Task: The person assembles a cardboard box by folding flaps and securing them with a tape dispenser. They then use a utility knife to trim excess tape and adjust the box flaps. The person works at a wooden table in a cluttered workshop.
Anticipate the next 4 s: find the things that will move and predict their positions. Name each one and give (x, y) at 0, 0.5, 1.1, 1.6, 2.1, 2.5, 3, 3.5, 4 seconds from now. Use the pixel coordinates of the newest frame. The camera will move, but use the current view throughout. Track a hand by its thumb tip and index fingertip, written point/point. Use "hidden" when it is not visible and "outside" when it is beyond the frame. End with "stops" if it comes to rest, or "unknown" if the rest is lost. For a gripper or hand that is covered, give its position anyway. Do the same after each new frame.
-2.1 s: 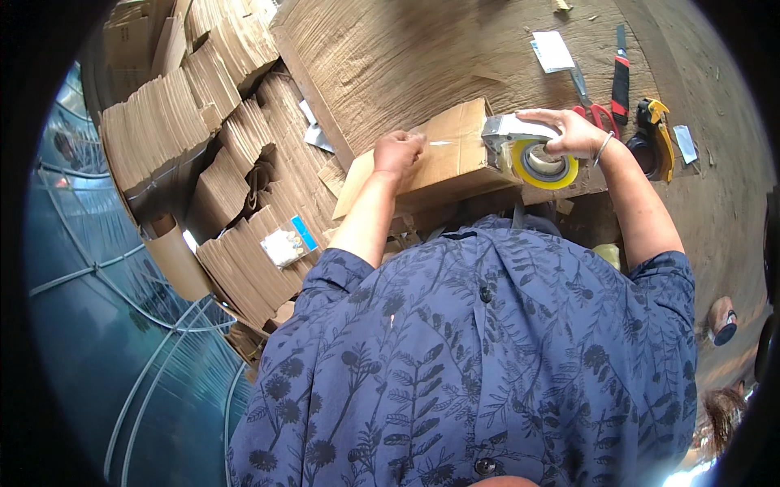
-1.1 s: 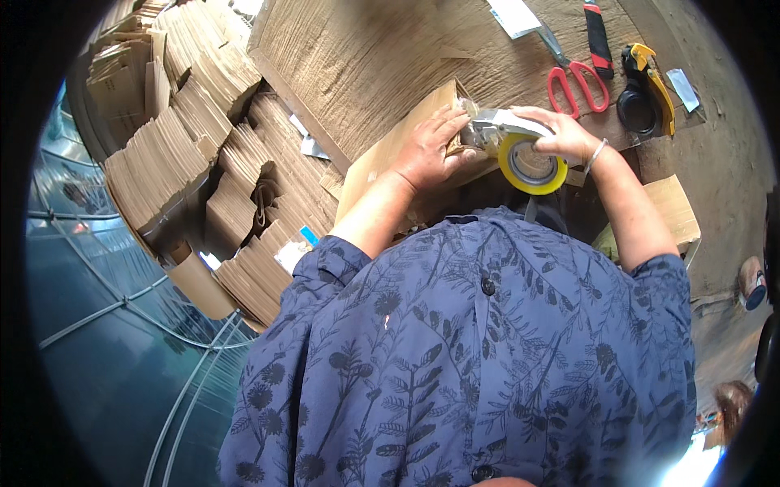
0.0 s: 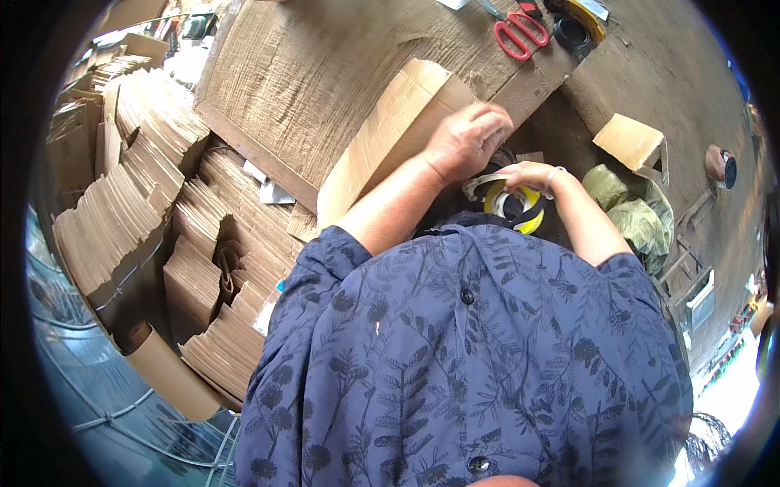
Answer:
triangular cardboard box: (402, 144) (417, 140) (411, 165) (409, 147) (429, 132) (424, 123) (424, 123) (416, 148) (408, 149)
white tape dispenser with yellow roll: (509, 201) (521, 150) (516, 135) (473, 99) (493, 59) (468, 38) (507, 106) (491, 111) (495, 123)
left hand: (497, 137)/(508, 123) (372, 71)/(386, 71) (386, 96)/(381, 107) (383, 133)/(360, 113) (421, 152)/(404, 123) (381, 30)/(410, 46) (382, 94)/(388, 102) (383, 142)/(372, 157) (450, 126)/(440, 99)
right hand: (505, 191)/(490, 186) (535, 152)/(540, 124) (531, 139)/(532, 111) (484, 108)/(482, 73) (514, 81)/(505, 37) (503, 64)/(477, 13) (536, 114)/(501, 79) (511, 104)/(473, 83) (509, 115)/(480, 94)

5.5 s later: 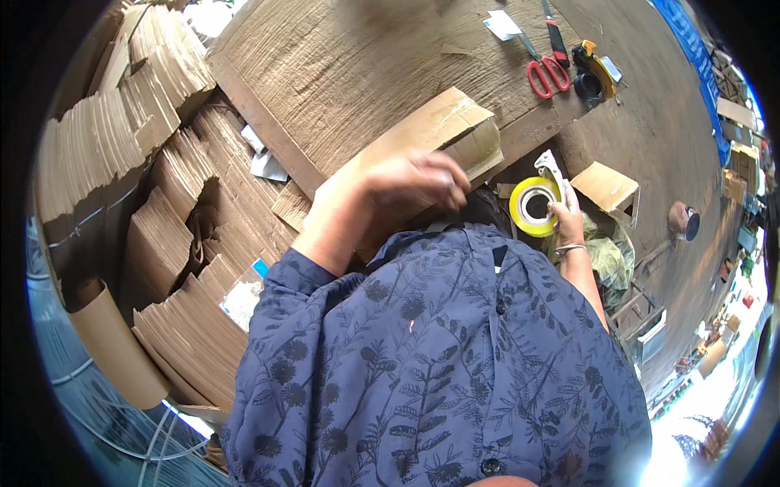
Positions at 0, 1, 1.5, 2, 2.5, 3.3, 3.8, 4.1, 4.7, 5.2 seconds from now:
triangular cardboard box: (414, 152) (414, 152) (414, 152) (429, 149) (428, 159) (416, 169) (451, 203) (455, 205) (411, 136) (365, 104)
white tape dispenser with yellow roll: (539, 198) (509, 234) (478, 188) (485, 192) (495, 208) (473, 181) (492, 202) (473, 185) (479, 197) (419, 131)
left hand: (444, 180)/(458, 182) (409, 85)/(413, 94) (407, 77)/(410, 87) (428, 110)/(419, 108) (432, 108)/(431, 118) (436, 161)/(442, 136) (423, 158)/(435, 133) (451, 126)/(428, 120) (385, 50)/(364, 59) (385, 58)/(353, 56)
right hand: (550, 203)/(559, 179) (510, 263)/(525, 224) (486, 227)/(492, 171) (490, 226)/(496, 180) (497, 236)/(506, 198) (478, 213)/(483, 174) (493, 233)/(495, 199) (473, 215)/(473, 179) (481, 230)/(484, 194) (428, 165)/(421, 127)

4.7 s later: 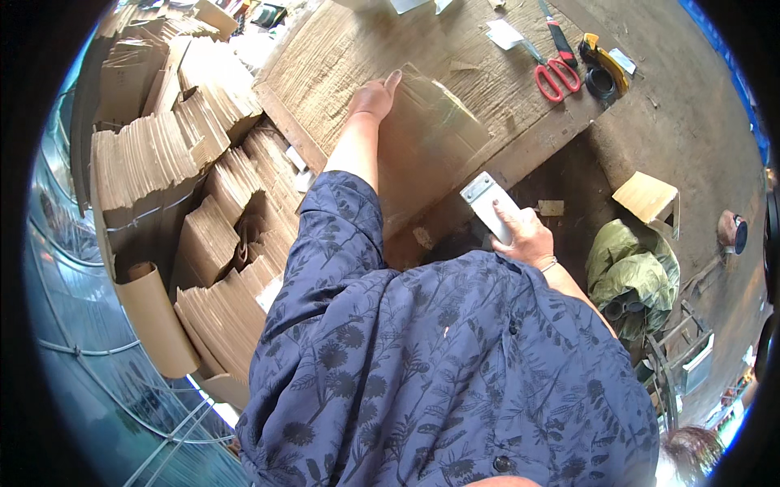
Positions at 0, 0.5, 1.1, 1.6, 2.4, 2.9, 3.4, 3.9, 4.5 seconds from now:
triangular cardboard box: (414, 149) (374, 124) (372, 112) (333, 98) (360, 117) (373, 165) (421, 197) (403, 178) (413, 155)
white tape dispenser with yellow roll: (491, 207) (429, 138) (418, 118) (438, 133) (487, 135) (529, 87) (519, 110) (355, 78) outside
left hand: (399, 73)/(387, 83) (401, 81)/(377, 80) (369, 53)/(349, 70) (321, 30)/(310, 45) (399, 69)/(386, 76) (450, 175)/(434, 140) (405, 251)/(383, 229) (397, 241)/(382, 240) (448, 189)/(444, 199)
right hand: (496, 240)/(494, 204) (443, 177)/(432, 141) (430, 168)/(421, 130) (448, 185)/(439, 148) (506, 156)/(505, 128) (548, 98)/(551, 66) (542, 107)/(549, 85) (379, 81)/(390, 50) (524, 6)/outside

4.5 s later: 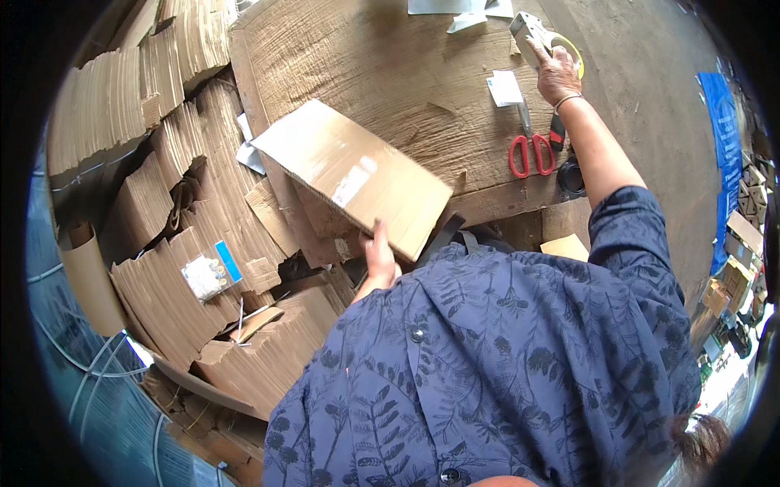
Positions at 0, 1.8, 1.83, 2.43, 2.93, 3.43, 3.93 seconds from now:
triangular cardboard box: (356, 177) (382, 145) (381, 145) (380, 141) stops
white tape dispenser with yellow roll: (546, 46) (549, 66) stops
red and black utility knife: (557, 130) (507, 134) (502, 130) (497, 123) stops
left hand: (378, 221)/(373, 220) (358, 168)/(345, 130) (358, 168)/(345, 130) (360, 176)/(346, 133) stops
right hand: (547, 66)/(528, 40) (512, 156)/(521, 128) (507, 149)/(515, 122) (421, 135)/(414, 132) (404, 138)/(402, 133) (396, 138)/(393, 131) (392, 134)/(386, 119)

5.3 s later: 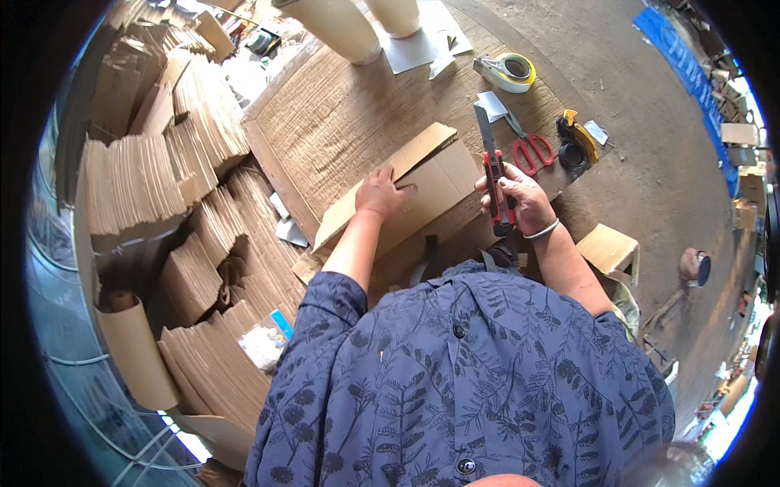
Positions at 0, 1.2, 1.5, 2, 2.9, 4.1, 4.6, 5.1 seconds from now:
triangular cardboard box: (402, 192) (391, 195) (397, 196) (401, 193) (399, 195) (409, 220) (415, 224) (414, 214)
red and black utility knife: (495, 180) (456, 165) (490, 162) (552, 168) (496, 141) (502, 186) (482, 200) (465, 187)
left hand: (414, 188)/(389, 170) (439, 164)/(424, 158) (439, 165)/(426, 151) (435, 166)/(420, 148) (431, 167)/(419, 156) (348, 279)/(337, 276) (432, 230)/(416, 193) (437, 203)/(420, 177)
right hand: (501, 180)/(485, 161) (451, 178)/(461, 159) (481, 170)/(491, 158) (534, 170)/(538, 167) (480, 145)/(496, 139) (487, 188)/(490, 182) (492, 205)/(491, 200) (477, 192)/(475, 190)

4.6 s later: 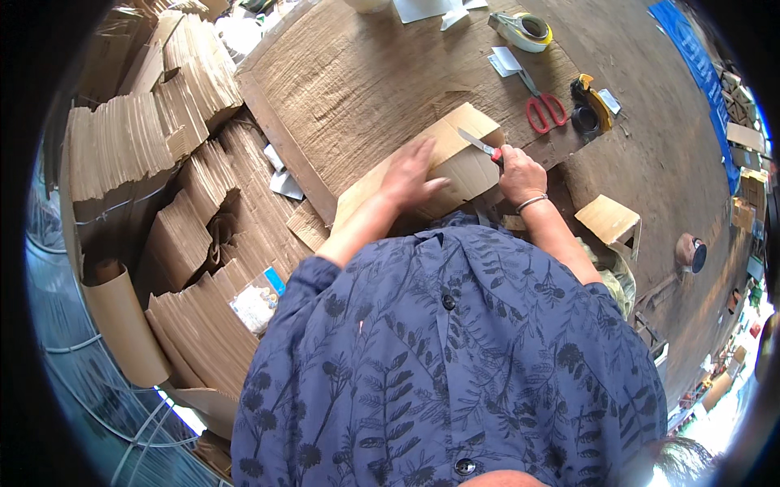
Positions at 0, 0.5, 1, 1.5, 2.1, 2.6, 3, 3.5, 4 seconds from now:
red and black utility knife: (495, 153) (479, 139) (475, 140) (488, 134) (528, 122) (483, 146) (485, 143) (551, 125) (464, 96)
left hand: (442, 180)/(427, 141) (447, 153)/(430, 127) (449, 156)/(428, 130) (446, 160)/(430, 132) (449, 158)/(434, 131) (445, 162)/(428, 133) (447, 159)/(430, 132) (450, 160)/(433, 133) (364, 171)/(359, 172)
right hand: (506, 159)/(505, 154) (492, 144)/(489, 142) (485, 139)/(486, 139) (500, 130)/(500, 129) (552, 127)/(549, 127) (497, 146)/(494, 142) (497, 139)/(497, 139) (552, 133)/(551, 132) (468, 104)/(480, 103)

